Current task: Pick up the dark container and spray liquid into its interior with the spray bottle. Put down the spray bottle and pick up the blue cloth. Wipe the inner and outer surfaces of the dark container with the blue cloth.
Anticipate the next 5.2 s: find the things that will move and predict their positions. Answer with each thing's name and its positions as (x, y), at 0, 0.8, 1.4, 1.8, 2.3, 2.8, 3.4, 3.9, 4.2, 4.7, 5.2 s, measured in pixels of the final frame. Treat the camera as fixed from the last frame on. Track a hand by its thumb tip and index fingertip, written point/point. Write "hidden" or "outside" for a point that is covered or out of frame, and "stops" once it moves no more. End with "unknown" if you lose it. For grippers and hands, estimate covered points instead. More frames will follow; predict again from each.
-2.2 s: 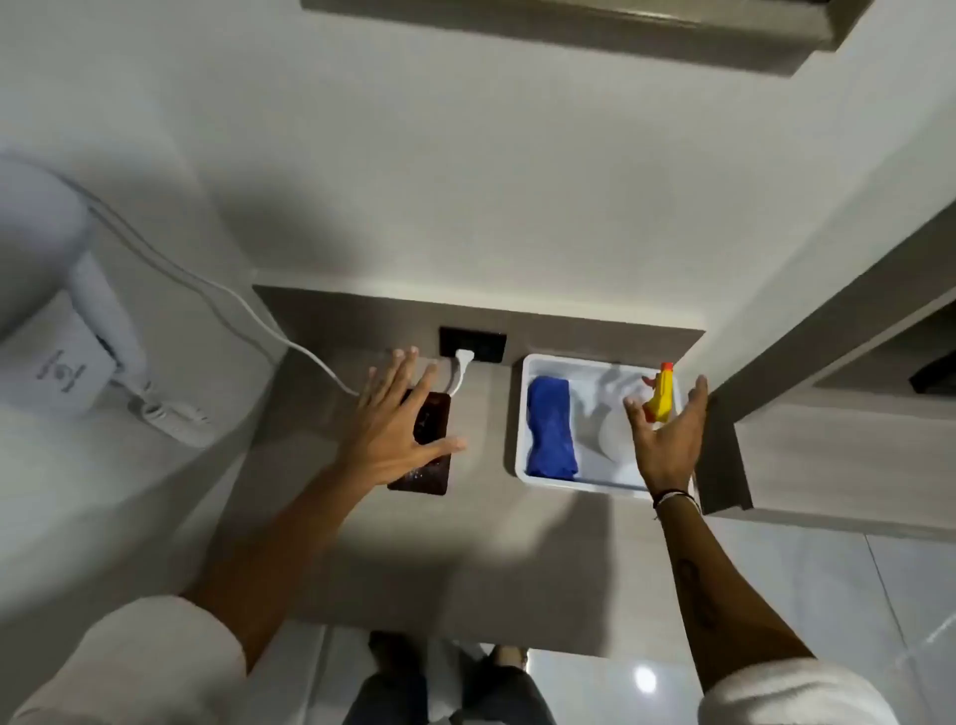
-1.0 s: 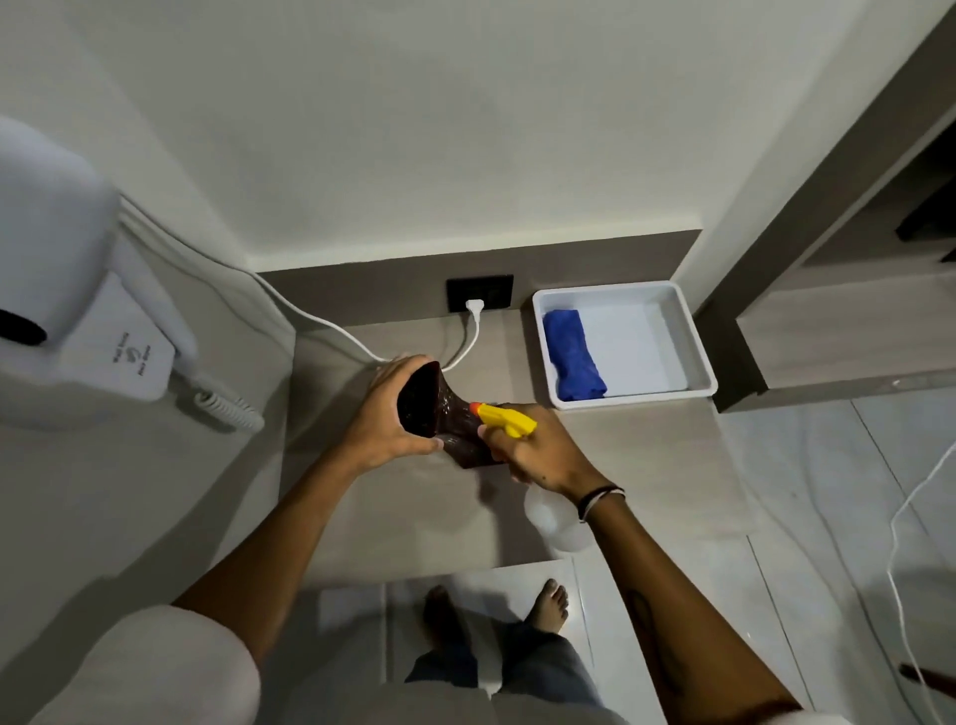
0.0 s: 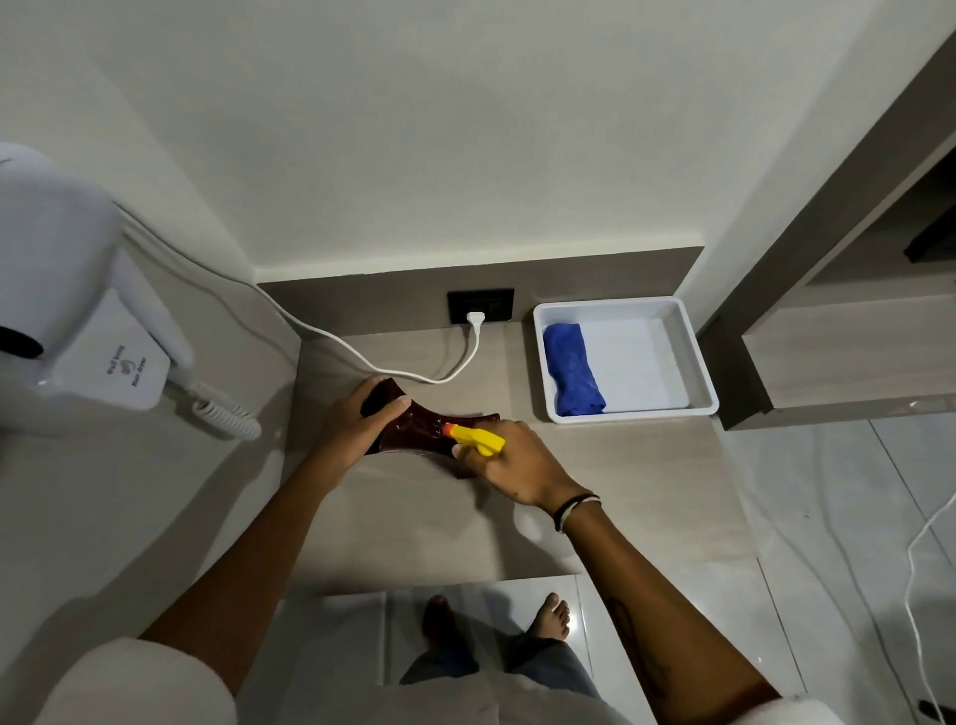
dark red vase: (424, 428) (431, 434) (440, 422) (425, 454) (445, 444) (458, 407) (458, 404) (457, 414) (448, 433) (424, 438) (433, 436)
spray bottle with yellow trigger head: (517, 484) (517, 495) (561, 501) (520, 500) (609, 491) (653, 337) (647, 345) stops
blue cloth: (572, 369) (572, 369) (572, 369) (572, 369) (572, 369) (572, 369) (572, 369) (568, 365) (545, 436) (477, 480) (420, 466)
left hand: (409, 398)/(397, 380) (418, 398)/(388, 428) (420, 460)/(394, 400) (427, 410)/(387, 428) (449, 409)/(410, 408) (480, 429)/(448, 352) (475, 440)/(447, 361) (457, 446)/(445, 372) (439, 463)/(434, 382) (416, 472)/(411, 390) (411, 471)/(407, 394)
right hand: (456, 446)/(460, 458) (450, 462)/(467, 474) (499, 453)/(517, 469) (449, 470)/(469, 477) (570, 450)/(572, 448) (647, 295)/(659, 295) (557, 359)/(560, 325) (567, 343)/(567, 331) (570, 440)/(570, 387) (482, 491)/(486, 425) (432, 486)/(433, 409)

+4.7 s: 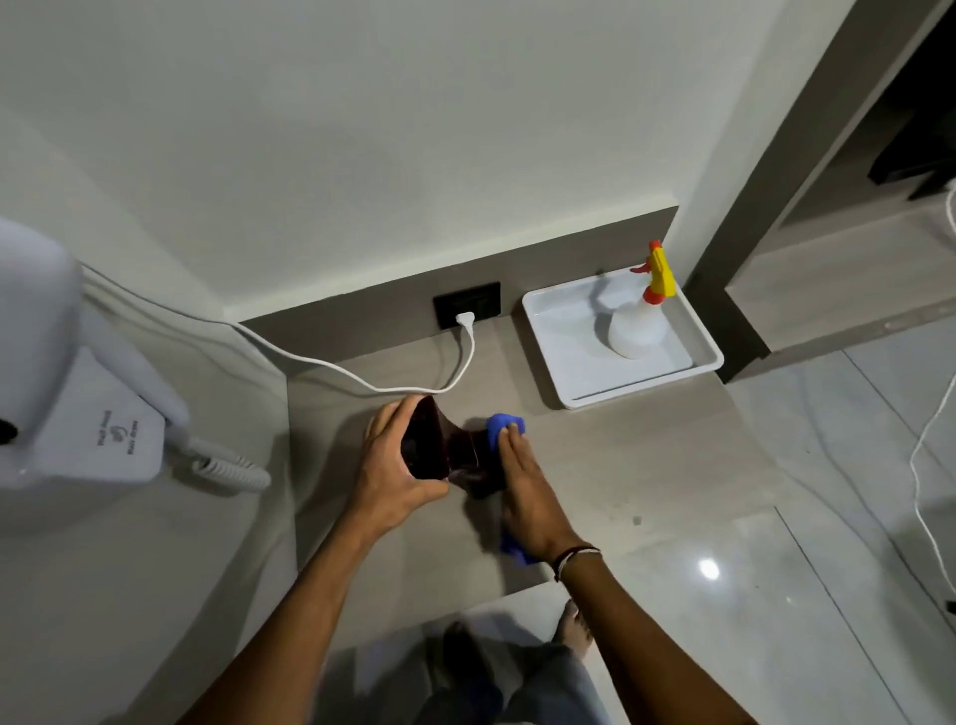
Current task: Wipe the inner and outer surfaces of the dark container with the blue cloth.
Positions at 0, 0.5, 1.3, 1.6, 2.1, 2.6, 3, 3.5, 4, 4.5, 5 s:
dark red vase: (450, 448) (459, 446) (457, 471) (461, 462) (459, 458) (466, 461) (460, 472) (473, 462) (467, 453) (454, 460) (458, 456)
blue cloth: (508, 481) (449, 480) (530, 474) (519, 461) (477, 465) (418, 485) (537, 474) (467, 483) (421, 480) (518, 441) (521, 454)
left hand: (448, 486)/(423, 402) (443, 486)/(421, 406) (433, 453)/(390, 410) (447, 512)/(410, 436) (433, 506)/(408, 454) (425, 493)/(405, 449) (443, 442)/(411, 445) (446, 492)/(423, 446) (428, 489)/(404, 442) (441, 508)/(406, 451) (452, 510)/(401, 414)
right hand: (516, 492)/(506, 423) (465, 497)/(451, 417) (545, 468)/(532, 424) (534, 465)/(537, 402) (491, 498)/(476, 423) (443, 529)/(415, 451) (547, 468)/(543, 425) (479, 495)/(471, 422) (453, 524)/(418, 445) (539, 475)/(523, 414) (535, 449)/(537, 404)

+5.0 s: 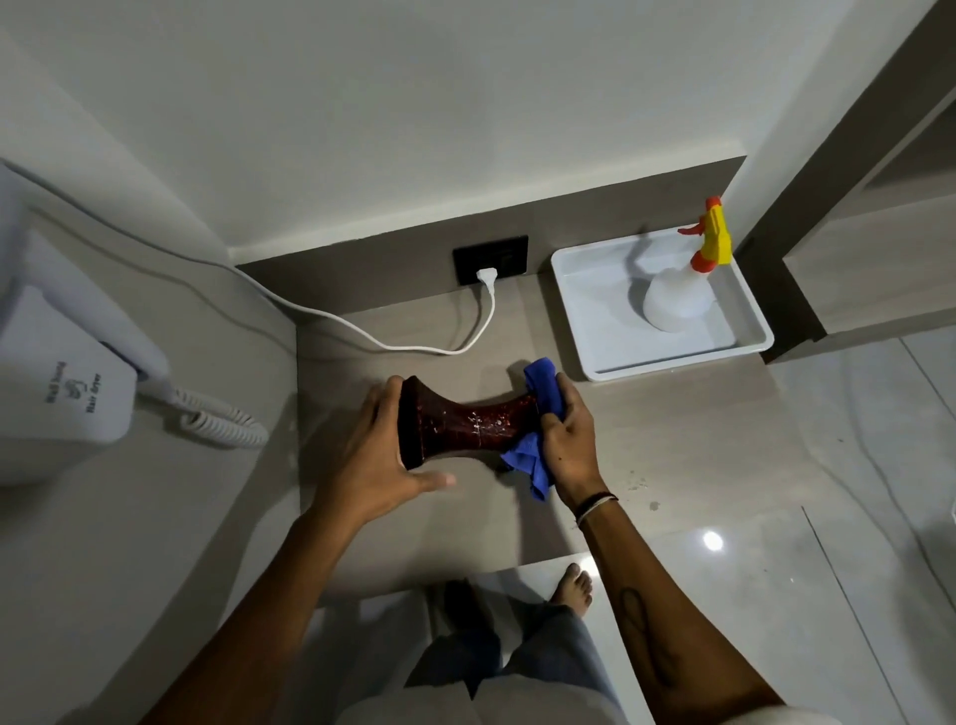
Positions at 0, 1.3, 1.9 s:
dark red vase: (469, 426) (486, 425) (521, 396)
blue cloth: (536, 428) (444, 444) (621, 334)
left hand: (457, 484)/(409, 377) (446, 455)/(408, 388) (539, 434)/(499, 338)
right hand: (552, 424)/(558, 376) (451, 484)/(446, 404) (636, 345)/(623, 289)

